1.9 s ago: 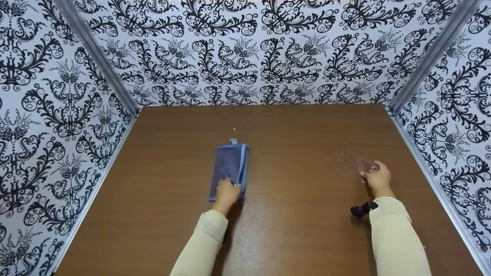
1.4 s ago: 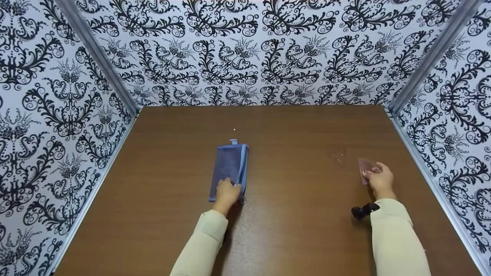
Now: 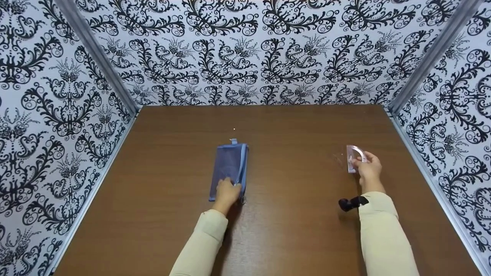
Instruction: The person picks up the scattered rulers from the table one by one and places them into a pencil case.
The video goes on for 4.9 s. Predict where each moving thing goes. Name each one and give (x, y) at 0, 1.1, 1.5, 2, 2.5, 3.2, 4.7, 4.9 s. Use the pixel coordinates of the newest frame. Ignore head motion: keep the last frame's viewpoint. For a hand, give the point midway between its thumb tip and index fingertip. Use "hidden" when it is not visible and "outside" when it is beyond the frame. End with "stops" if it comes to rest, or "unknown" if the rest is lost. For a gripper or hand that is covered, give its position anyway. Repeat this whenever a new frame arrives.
clear pink protractor: (355, 158) (326, 154) (315, 154) (303, 156) (294, 157) (283, 160) (261, 168) (258, 169)
right hand: (359, 159) (330, 154) (319, 154) (307, 155) (298, 157) (288, 160) (266, 169) (263, 170)

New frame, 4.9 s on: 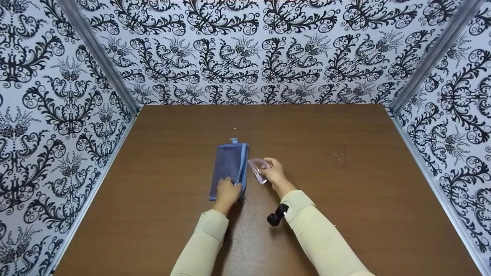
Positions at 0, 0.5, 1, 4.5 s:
right hand: (263, 169) (256, 171) (252, 172) (248, 171)

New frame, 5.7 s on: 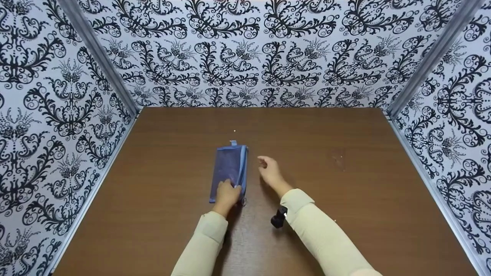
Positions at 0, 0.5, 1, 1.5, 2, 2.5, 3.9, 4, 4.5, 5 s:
right hand: (260, 164) (266, 161) (273, 156) unknown

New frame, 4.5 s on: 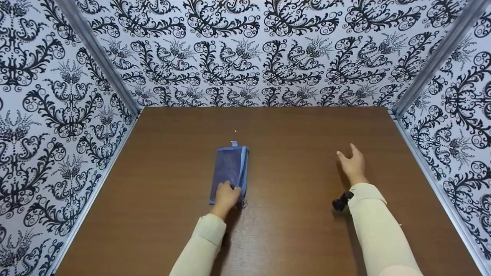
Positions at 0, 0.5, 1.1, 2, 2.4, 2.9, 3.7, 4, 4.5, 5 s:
right hand: (347, 150) (349, 153) (349, 156) (348, 157) (348, 158) (346, 156) (345, 158) stops

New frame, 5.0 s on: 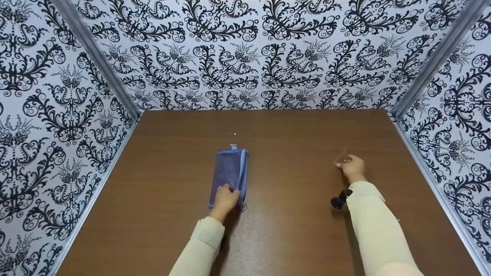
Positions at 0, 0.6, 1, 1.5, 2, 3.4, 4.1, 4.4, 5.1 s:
clear pink triangle ruler: (342, 158) (342, 160) (341, 160) (338, 158) (330, 156) (305, 158) (290, 163) (284, 164) (272, 166)
right hand: (343, 162) (346, 162) (346, 162) (343, 160) (334, 158) (309, 161) (294, 166) (288, 167) (275, 170)

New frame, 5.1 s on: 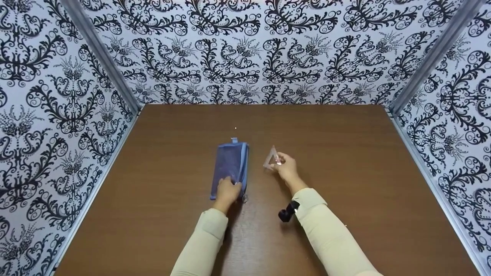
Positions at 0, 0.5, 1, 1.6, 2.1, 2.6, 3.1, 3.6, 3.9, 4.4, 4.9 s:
clear pink triangle ruler: (272, 159) (263, 161) (256, 165) (251, 168) (247, 170) (243, 171) hidden hidden hidden hidden hidden
right hand: (275, 163) (266, 164) (259, 166) (253, 169) (249, 172) (246, 172) (246, 169) (248, 171) stops

